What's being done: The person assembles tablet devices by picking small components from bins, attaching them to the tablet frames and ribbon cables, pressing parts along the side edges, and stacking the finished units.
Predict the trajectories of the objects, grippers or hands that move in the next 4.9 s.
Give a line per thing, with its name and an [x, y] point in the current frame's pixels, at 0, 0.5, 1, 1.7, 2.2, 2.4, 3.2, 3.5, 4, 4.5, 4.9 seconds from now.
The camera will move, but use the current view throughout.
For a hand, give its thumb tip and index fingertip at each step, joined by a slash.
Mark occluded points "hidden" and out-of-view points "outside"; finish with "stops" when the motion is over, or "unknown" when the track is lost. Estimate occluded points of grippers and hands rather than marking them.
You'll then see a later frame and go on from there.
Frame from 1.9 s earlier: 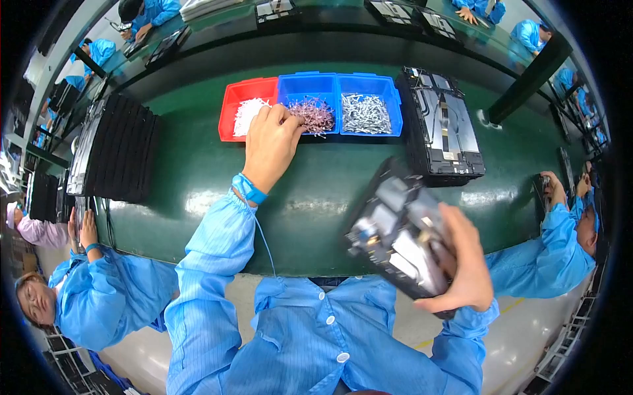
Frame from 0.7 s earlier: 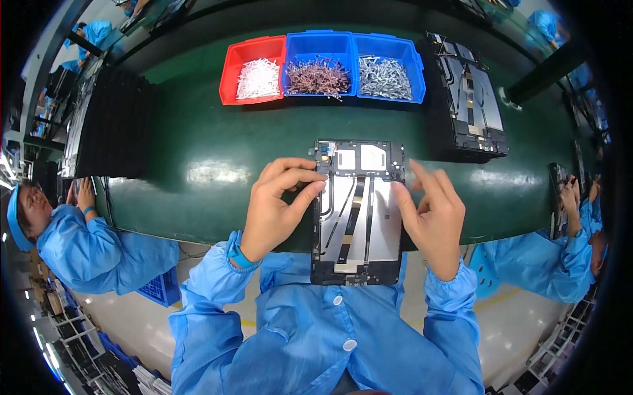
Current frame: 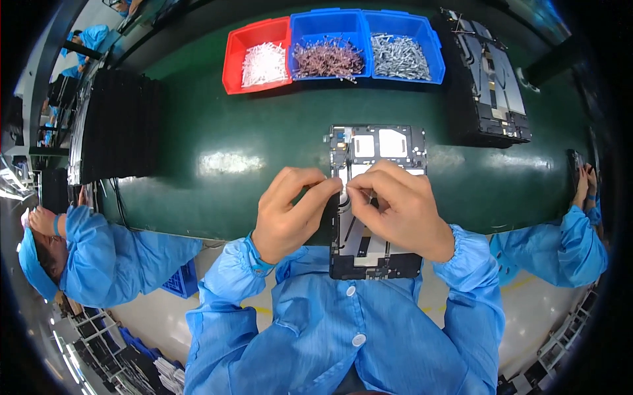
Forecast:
small pink-tabbed component: [345, 185] [332, 167] [332, 170] [332, 170] [339, 168] hidden hidden hidden hidden hidden hidden
small silver flex strip: hidden hidden hidden hidden hidden hidden hidden [361, 121] [354, 144] [379, 111] [406, 167]
left hand: [326, 189]/[336, 178] [325, 169]/[323, 163] [325, 172]/[322, 171] [325, 172]/[320, 172] [330, 170]/[323, 167] [336, 168]/[327, 164] [326, 160]/[322, 159] [344, 139]/[351, 143] [343, 139]/[346, 147] [290, 86]/[292, 92] [317, 167]/[310, 155]
right hand: [355, 194]/[359, 189] [347, 176]/[353, 172] [347, 176]/[347, 169] [345, 176]/[348, 170] [356, 174]/[362, 173] [359, 172]/[364, 169] [395, 60]/[392, 55] [379, 112]/[372, 110] [366, 150]/[363, 143] [387, 122]/[387, 118] [407, 161]/[408, 161]

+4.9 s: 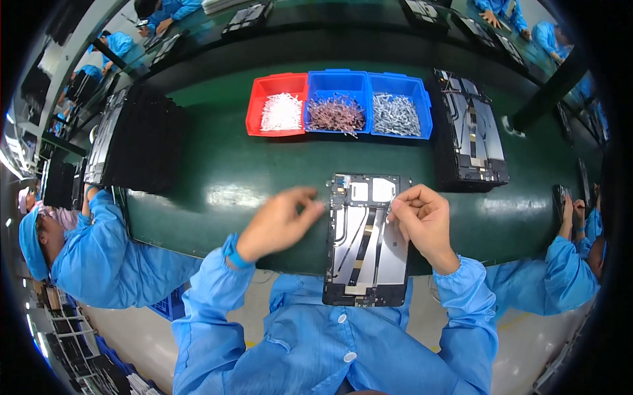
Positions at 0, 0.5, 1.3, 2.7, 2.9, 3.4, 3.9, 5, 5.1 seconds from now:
black tablet assembly with silver back: [368, 240] [358, 240] [326, 167] [331, 169] [331, 170] [340, 175] [335, 173] [359, 245] [355, 248]
small silver flex strip: [393, 209] [400, 208] [346, 221] [352, 225] [354, 225] [366, 225] [357, 219] hidden hidden
left hand: [318, 206]/[312, 196] [351, 231]/[357, 223] [329, 204]/[313, 174] [335, 208]/[317, 176] [337, 207]/[317, 176] [343, 211]/[323, 174] [341, 207]/[319, 172] [351, 202]/[346, 188] [348, 203]/[347, 195]
right hand: [394, 204]/[395, 204] [407, 204]/[408, 206] [350, 223]/[357, 222] [358, 224]/[362, 220] [359, 215]/[358, 207] [366, 214]/[370, 189] [361, 236]/[357, 184] [384, 268]/[368, 258] [375, 273]/[358, 268]

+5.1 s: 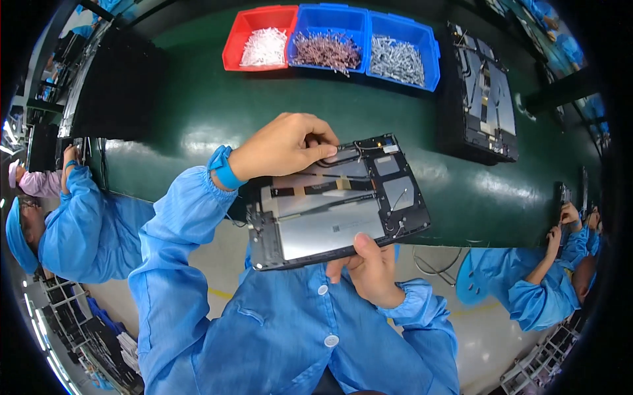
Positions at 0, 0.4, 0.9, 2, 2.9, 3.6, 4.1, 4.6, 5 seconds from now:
black tablet assembly with silver back: [338, 202] [334, 195] [451, 156] [490, 91] stops
small pink-tabbed component: hidden hidden hidden hidden hidden hidden [333, 39] [349, 82] [352, 127]
left hand: [336, 150]/[335, 141] [330, 148]/[348, 137] [369, 188]/[377, 136] [469, 154]/[454, 84] [445, 143]/[444, 91] [323, 46]/[324, 35] [327, 41]/[321, 37] [334, 77]/[337, 71] [344, 131]/[350, 120]
right hand: [360, 235]/[341, 226] [356, 231]/[326, 229] [489, 186]/[480, 166] [516, 79]/[505, 83] [549, 100]/[539, 95] [362, 143]/[367, 148] [362, 143]/[368, 147] [370, 139]/[375, 122] [356, 140]/[361, 126]

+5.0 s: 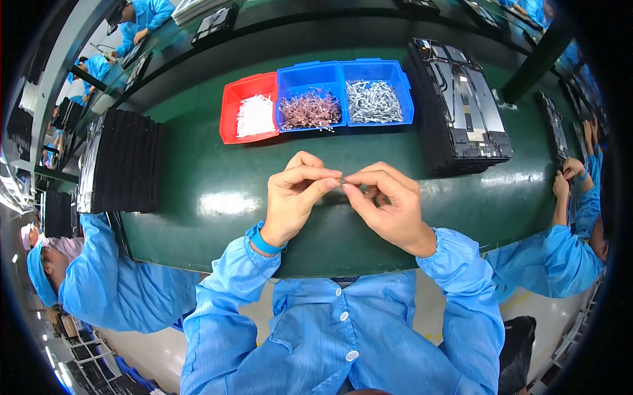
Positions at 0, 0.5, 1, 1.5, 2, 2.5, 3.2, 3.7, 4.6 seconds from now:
small pink-tabbed component: [342, 181] [346, 185] [344, 186] [343, 175] [335, 167] [338, 169] [342, 178] [343, 176] [343, 172]
left hand: [336, 185]/[339, 175] [341, 191]/[344, 179] [337, 189]/[341, 181] [317, 175]/[323, 169] [320, 161]/[321, 160] [323, 162]/[323, 162] [333, 173]/[333, 169] [343, 169]/[344, 165] [336, 170]/[337, 165]
right hand: [347, 191]/[349, 178] [348, 192]/[353, 186] [350, 192]/[353, 187] [361, 182]/[366, 179] [376, 156]/[381, 160] [393, 166]/[397, 171] unknown

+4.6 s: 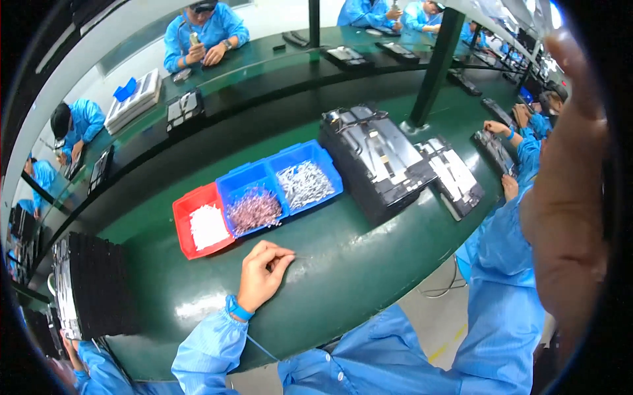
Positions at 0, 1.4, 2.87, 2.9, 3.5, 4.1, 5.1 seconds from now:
black tablet assembly with silver back: [450, 176] [319, 287] [334, 293] stops
small pink-tabbed component: [299, 257] [311, 312] [290, 282] [290, 282] [290, 283] [291, 283] hidden
left hand: [292, 257]/[291, 253] [306, 319]/[303, 313] [285, 288]/[283, 284] stops
right hand: [565, 207]/[594, 121] [329, 318]/[355, 258] [306, 283]/[303, 278] [306, 284]/[303, 279] [304, 285]/[303, 279] [304, 285]/[303, 279] [308, 283]/[309, 278]

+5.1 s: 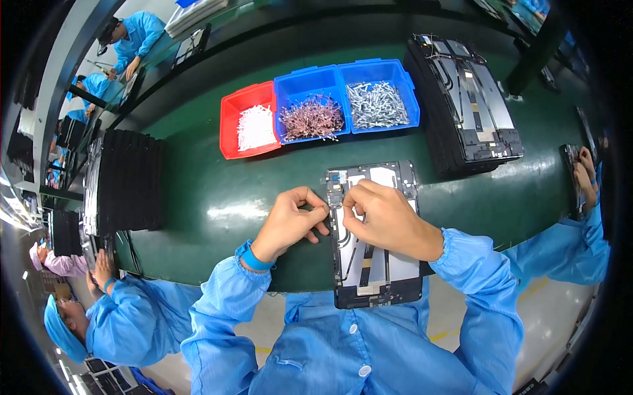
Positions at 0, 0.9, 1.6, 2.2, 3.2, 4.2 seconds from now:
black tablet assembly with silver back: [375, 235] [375, 235] [375, 235] [375, 235] [371, 246] [302, 190]
small silver flex strip: hidden hidden [346, 178] [346, 193] [391, 215] [320, 267]
left hand: [327, 208]/[323, 208] [333, 205]/[328, 205] [346, 193]/[343, 194] [336, 181]/[340, 189] [360, 234]/[365, 229] [327, 230]/[321, 224]
right hand: [351, 214]/[353, 209] [374, 116]/[375, 110] [351, 184]/[351, 179] [360, 198]/[358, 193] [397, 218]/[399, 216] [324, 270]/[331, 264]

